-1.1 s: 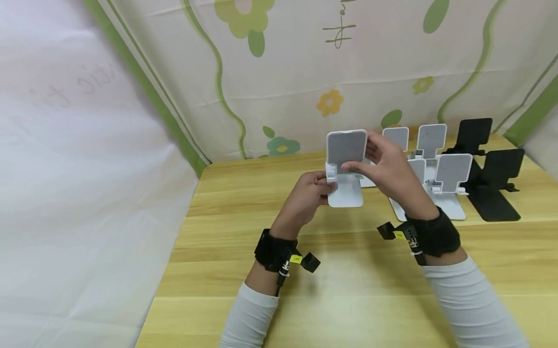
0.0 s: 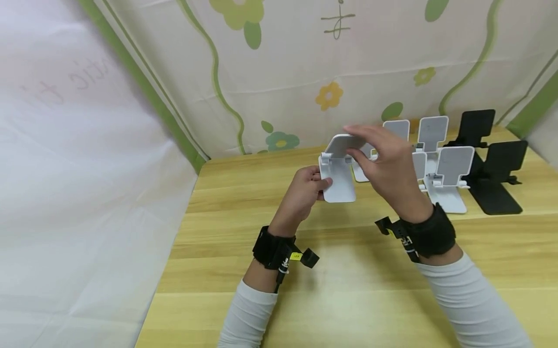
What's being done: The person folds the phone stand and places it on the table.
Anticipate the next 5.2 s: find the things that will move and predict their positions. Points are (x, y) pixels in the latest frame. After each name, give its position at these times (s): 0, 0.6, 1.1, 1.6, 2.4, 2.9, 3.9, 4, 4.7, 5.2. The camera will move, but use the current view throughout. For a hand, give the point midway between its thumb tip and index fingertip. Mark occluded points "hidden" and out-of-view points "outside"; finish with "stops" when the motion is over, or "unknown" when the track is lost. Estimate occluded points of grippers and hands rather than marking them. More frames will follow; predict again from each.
white folding phone stand: (338, 169) (333, 173) (317, 165) (320, 162) (328, 165) (328, 165) (330, 163) (329, 162) (309, 160) (234, 167)
left hand: (333, 174) (330, 171) (315, 164) (313, 159) (315, 161) (318, 161) (319, 158) (324, 159) (312, 177) (237, 181)
right hand: (348, 139) (338, 152) (323, 170) (338, 148) (336, 164) (336, 166) (338, 166) (337, 166) (343, 157) (410, 155)

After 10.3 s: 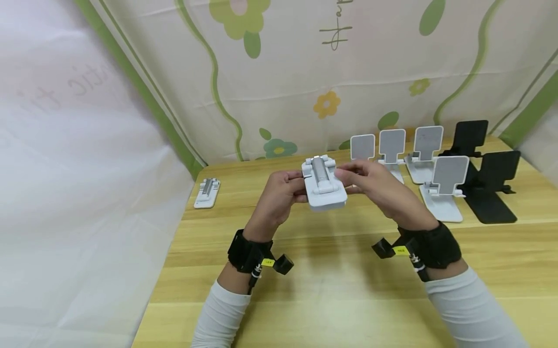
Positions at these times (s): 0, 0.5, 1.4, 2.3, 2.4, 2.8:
left hand: (313, 177) (315, 180) (316, 179) (330, 189) (325, 186) unknown
right hand: (337, 170) (335, 178) stops

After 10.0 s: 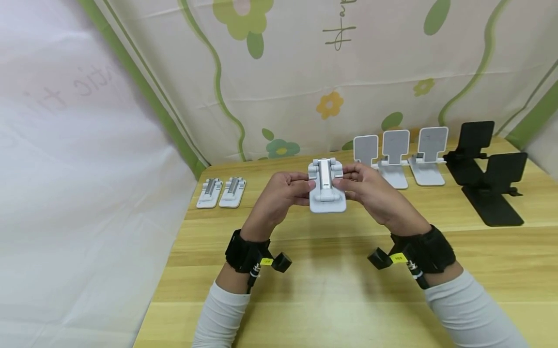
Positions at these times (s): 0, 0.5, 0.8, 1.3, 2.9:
white folding phone stand: (327, 185) (327, 184) (327, 179) (320, 181) (257, 193)
left hand: (317, 182) (316, 177) (332, 188) (322, 192) (257, 202)
right hand: (336, 175) (339, 177) (338, 179) (332, 181) (359, 162)

